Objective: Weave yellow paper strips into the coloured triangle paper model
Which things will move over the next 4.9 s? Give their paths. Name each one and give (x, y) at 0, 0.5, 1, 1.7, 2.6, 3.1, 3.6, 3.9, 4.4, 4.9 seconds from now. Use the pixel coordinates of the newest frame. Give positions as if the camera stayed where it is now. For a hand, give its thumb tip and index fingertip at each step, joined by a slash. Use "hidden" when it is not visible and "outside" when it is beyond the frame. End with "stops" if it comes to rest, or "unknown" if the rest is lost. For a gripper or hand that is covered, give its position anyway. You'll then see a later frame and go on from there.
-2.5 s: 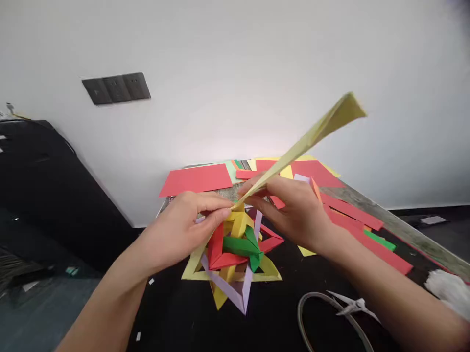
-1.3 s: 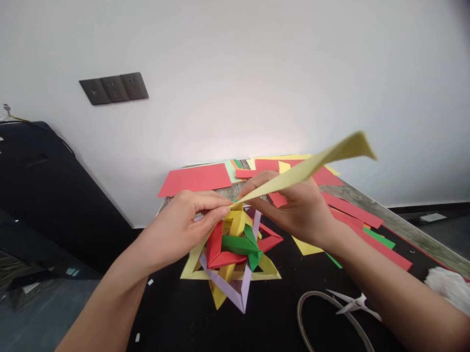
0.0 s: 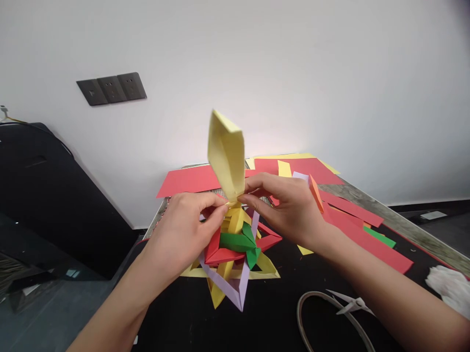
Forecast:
long folded pale yellow paper strip: (228, 158) (221, 177) (213, 157) (201, 165) (218, 164) (234, 163) (264, 174) (244, 258) (241, 198) (231, 279)
multicoloured triangle paper model: (233, 249) (232, 249) (231, 251) (229, 250) (228, 250) (229, 249) (229, 249) (217, 251) (228, 248) (211, 254)
right hand: (243, 195)/(242, 202) (243, 193)/(240, 200) (241, 196)/(236, 200) (238, 195)/(237, 199) (238, 198)/(238, 202) (238, 198)/(238, 203) (238, 197)/(236, 202) (236, 203)/(233, 205) (238, 198)/(236, 203) (241, 203)/(229, 208)

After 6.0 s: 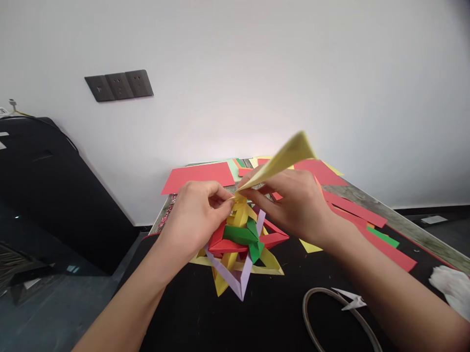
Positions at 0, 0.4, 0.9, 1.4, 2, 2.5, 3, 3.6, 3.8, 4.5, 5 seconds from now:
long folded pale yellow paper strip: (279, 162) (308, 159) (298, 194) (297, 244) (289, 264) (265, 255) (228, 223) (217, 235) (216, 223) (199, 184) (190, 196)
right hand: (247, 187)/(244, 195) (247, 187)/(244, 195) (253, 190)/(247, 197) (258, 191)/(248, 199) (256, 193)/(250, 204) (255, 194)/(244, 202) (244, 186)/(240, 195) (243, 186)/(237, 194) (241, 188)/(237, 193) (245, 189)/(240, 191) (246, 190)/(239, 194)

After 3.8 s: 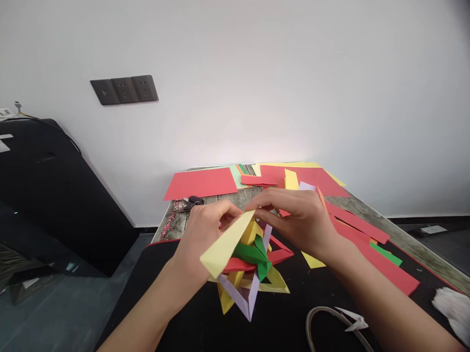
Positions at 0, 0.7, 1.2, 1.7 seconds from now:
long folded pale yellow paper strip: (227, 243) (210, 202) (201, 215) (200, 221)

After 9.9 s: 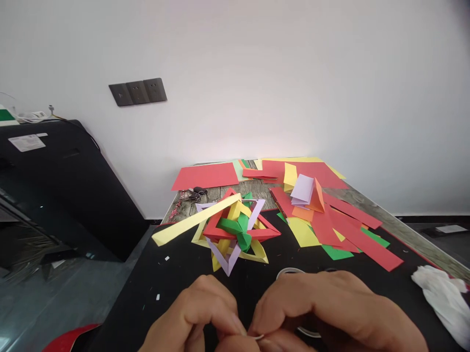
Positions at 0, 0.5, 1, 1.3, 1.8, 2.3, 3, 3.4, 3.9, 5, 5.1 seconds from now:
long folded pale yellow paper strip: (197, 219) (197, 219) (195, 223) (188, 210) (187, 203) (187, 202) (186, 202) (187, 202) (189, 205) (194, 232) (191, 230)
small piece of white tape: hidden hidden hidden (257, 232) (243, 202) (242, 206) hidden hidden hidden (241, 199) (241, 199)

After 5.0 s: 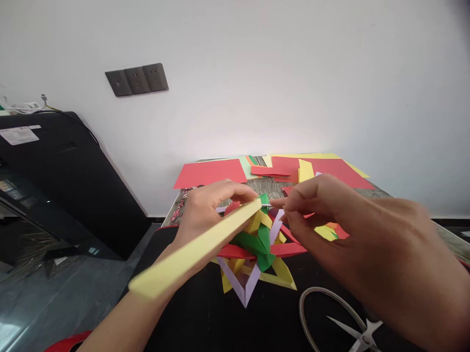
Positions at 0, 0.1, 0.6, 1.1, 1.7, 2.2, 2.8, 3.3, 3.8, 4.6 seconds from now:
long folded pale yellow paper strip: (201, 246) (198, 244) (196, 260) (207, 270) (178, 267) (184, 268) (179, 264) (177, 275) (159, 310) (150, 316)
multicoloured triangle paper model: (253, 247) (254, 247) (256, 244) (259, 251) (232, 272) (218, 274) (208, 276) (211, 272) (213, 272) (206, 282)
small piece of white tape: (267, 205) (267, 205) (262, 200) (247, 210) hidden hidden hidden hidden hidden hidden
left hand: (252, 210)/(261, 205) (256, 209)/(263, 206) (248, 210)/(258, 190) (239, 230)/(233, 212) (206, 257)/(213, 250) (198, 247)/(202, 249) (194, 237)/(198, 241) (198, 235)/(200, 234) (199, 230)/(197, 230) (194, 260)/(190, 253)
right hand: (303, 210)/(291, 215) (301, 209)/(288, 210) (276, 200)/(266, 199) (257, 216)/(245, 215) (229, 238)/(217, 238) (218, 235)/(201, 236) (218, 244)/(209, 248) (220, 236)/(209, 240) (223, 234)/(206, 234) (206, 250)/(192, 242)

